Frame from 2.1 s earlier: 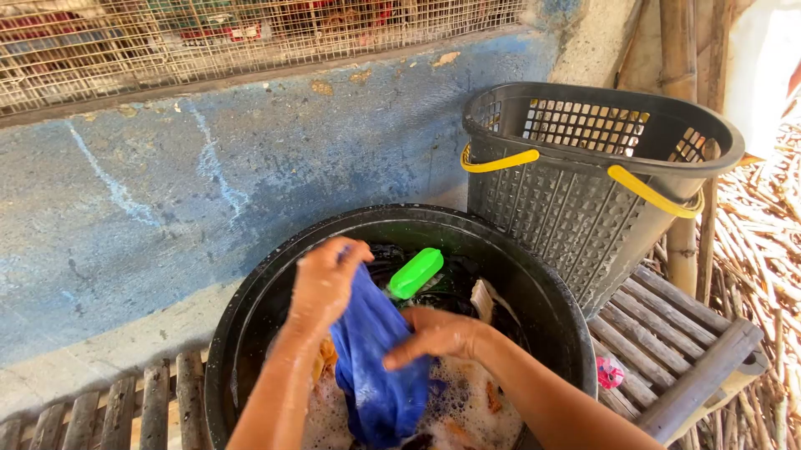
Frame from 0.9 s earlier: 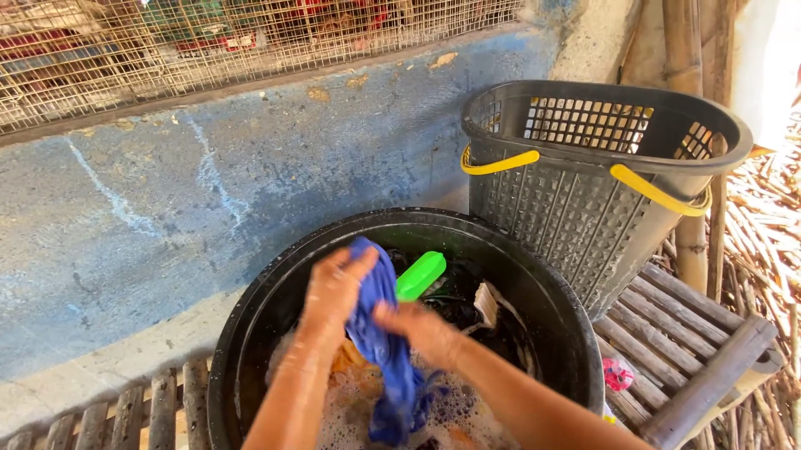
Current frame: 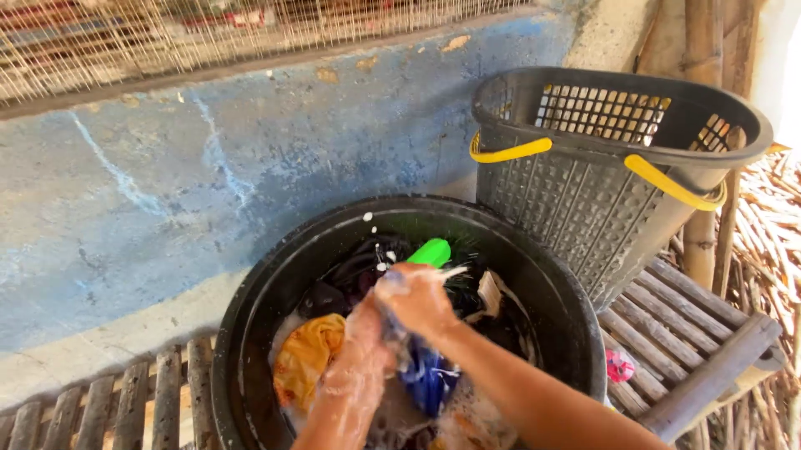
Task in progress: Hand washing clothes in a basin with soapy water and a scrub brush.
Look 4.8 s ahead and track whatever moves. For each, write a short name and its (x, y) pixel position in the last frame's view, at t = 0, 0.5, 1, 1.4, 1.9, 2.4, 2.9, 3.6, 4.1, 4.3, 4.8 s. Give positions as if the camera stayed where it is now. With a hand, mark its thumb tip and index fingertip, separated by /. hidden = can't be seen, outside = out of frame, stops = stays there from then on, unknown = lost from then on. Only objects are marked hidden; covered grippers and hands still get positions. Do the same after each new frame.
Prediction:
blue garment: (419, 356) (412, 348) (397, 316) (416, 334) (416, 350) (369, 311) (399, 365) (387, 323) (413, 330) (412, 352) (392, 339)
left hand: (381, 285)/(393, 291) (405, 310)/(394, 301) (320, 242)/(335, 250) (372, 275)/(389, 278) (390, 297)/(405, 301) (326, 257)/(323, 259) (361, 319)/(382, 317) (270, 297)/(353, 279) (332, 291)/(350, 307) (390, 303)/(393, 301) (326, 318)/(346, 328)
right hand: (382, 285)/(390, 273) (395, 281)/(394, 279) (427, 327)/(430, 301) (325, 318)/(325, 314) (385, 295)/(396, 306) (400, 314)/(399, 319) (334, 311)/(348, 332) (446, 244)/(438, 263) (461, 233)/(468, 242) (399, 293)/(397, 271) (324, 353)/(343, 353)

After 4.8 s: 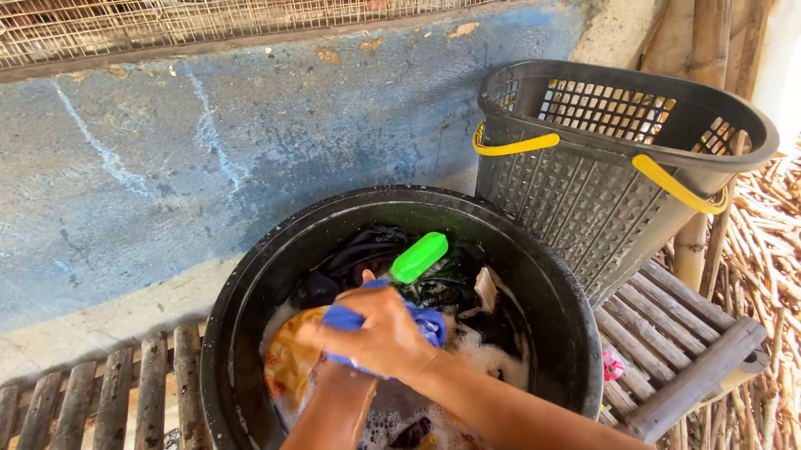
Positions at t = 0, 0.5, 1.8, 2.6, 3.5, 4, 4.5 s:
blue garment: (390, 328) (406, 342) (407, 323) (400, 351) (380, 311) (400, 319) (378, 306)
left hand: (323, 303)/(343, 314) (410, 297)/(418, 302) (435, 332)/(427, 332) (363, 273)/(382, 280) (326, 262)/(358, 265) (334, 261)/(375, 269) (306, 237)/(319, 239)
right hand: (322, 339)/(341, 340) (384, 264)/(376, 277) (373, 237)/(384, 235) (344, 288)/(350, 295) (365, 277)/(362, 258) (414, 261)/(426, 261) (396, 319)/(394, 298)

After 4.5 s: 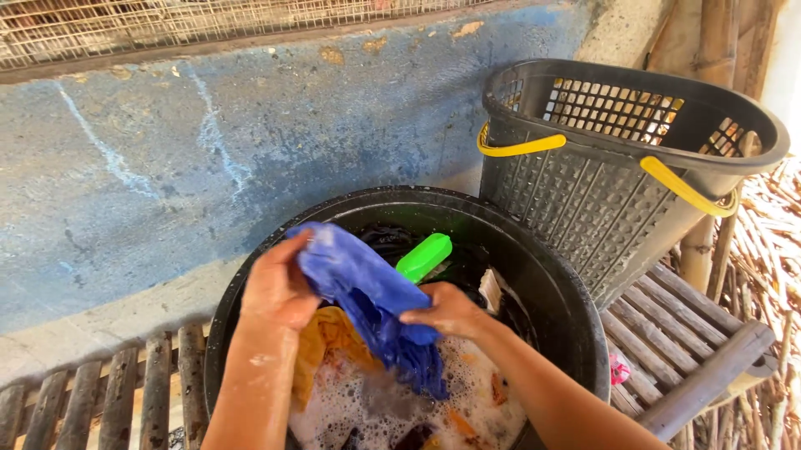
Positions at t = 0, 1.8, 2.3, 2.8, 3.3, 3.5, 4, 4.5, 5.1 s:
blue garment: (378, 302) (417, 306) (386, 338) (418, 305) (377, 324) (408, 336) (400, 305) (390, 312) (400, 326)
left hand: (306, 233)/(319, 235) (350, 288)/(364, 294) (369, 246)/(373, 260) (382, 286)/(387, 293) (360, 249)/(372, 259) (375, 253)/(384, 262) (376, 240)/(379, 250) (360, 267)/(368, 278) (311, 287)/(374, 298)
right hand: (396, 316)/(395, 295) (331, 288)/(356, 301) (363, 283)/(359, 280) (420, 219)/(424, 187) (320, 308)/(323, 300) (379, 260)/(384, 265) (387, 273)/(380, 277) (323, 331)/(332, 313) (425, 268)/(409, 263)

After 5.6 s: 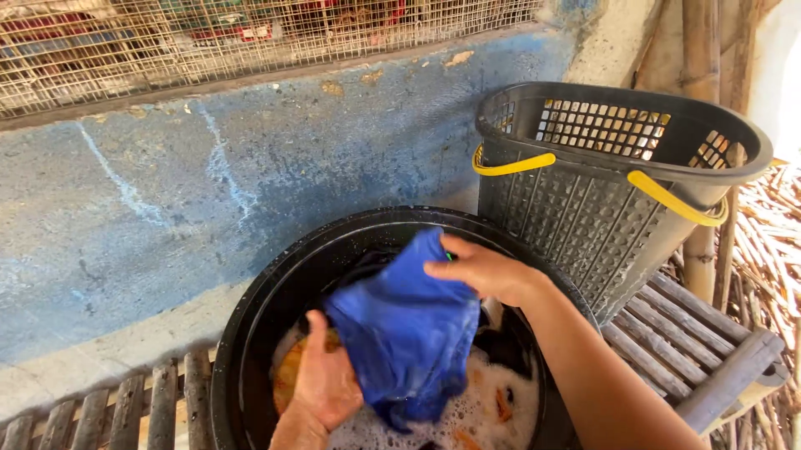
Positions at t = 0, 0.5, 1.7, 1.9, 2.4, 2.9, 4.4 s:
blue garment: (407, 331) (359, 300) (382, 316) (375, 328) (413, 357) (428, 319) (421, 308)
left hand: (306, 307)/(358, 329) (241, 214)/(295, 217) (313, 247)/(327, 249) (330, 289)/(357, 292) (415, 286)/(418, 302) (384, 318)/(386, 325) (400, 340)/(390, 338)
right hand: (436, 259)/(434, 230) (414, 323)/(412, 305) (424, 317)/(423, 310) (354, 294)/(347, 287) (399, 295)/(394, 294) (421, 255)/(416, 247) (435, 194)/(439, 205)

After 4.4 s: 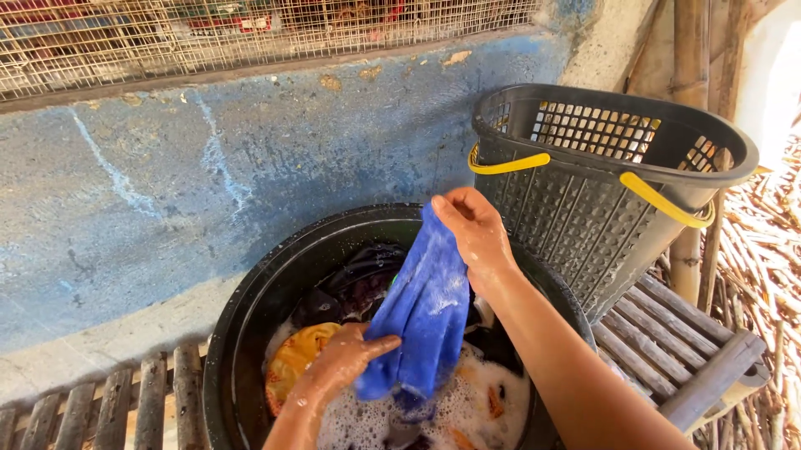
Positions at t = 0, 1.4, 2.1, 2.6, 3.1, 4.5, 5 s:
blue garment: (419, 310) (395, 344) (341, 375) (374, 379) (382, 349) (402, 351) (403, 363)
left hand: (398, 342)/(388, 341) (405, 338)/(399, 339) (304, 356)/(329, 352) (350, 358)/(363, 362) (393, 318)/(391, 320) (320, 265)/(344, 269) (347, 291)/(384, 310)
right hand: (435, 198)/(439, 209) (370, 283)/(380, 288) (329, 389)/(324, 374) (334, 385)/(347, 389) (401, 367)/(376, 344) (420, 322)/(411, 302) (414, 285)/(425, 295)

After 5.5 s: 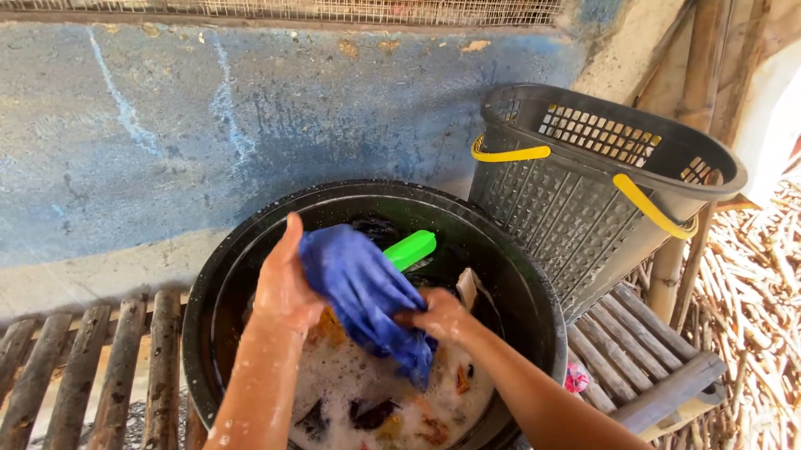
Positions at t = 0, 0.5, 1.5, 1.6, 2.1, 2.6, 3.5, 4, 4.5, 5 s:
blue garment: (365, 297) (399, 342) (357, 304) (370, 310) (363, 325) (315, 304) (373, 317) (357, 325) (376, 378) (388, 368)
left hand: (300, 223)/(345, 238) (353, 283)/(366, 289) (304, 220)/(317, 228) (319, 245)/(336, 252) (339, 286)/(338, 300) (345, 347)/(320, 318) (360, 281)/(354, 287) (329, 276)/(352, 280) (381, 332)/(370, 333) (368, 357)/(370, 342)
right hand: (397, 309)/(395, 299) (367, 277)/(371, 281) (392, 278)/(385, 271) (376, 248)/(361, 245) (390, 273)/(401, 280) (327, 330)/(333, 323) (385, 283)/(378, 252) (348, 279)/(343, 268) (381, 318)/(393, 317) (390, 312)/(384, 335)

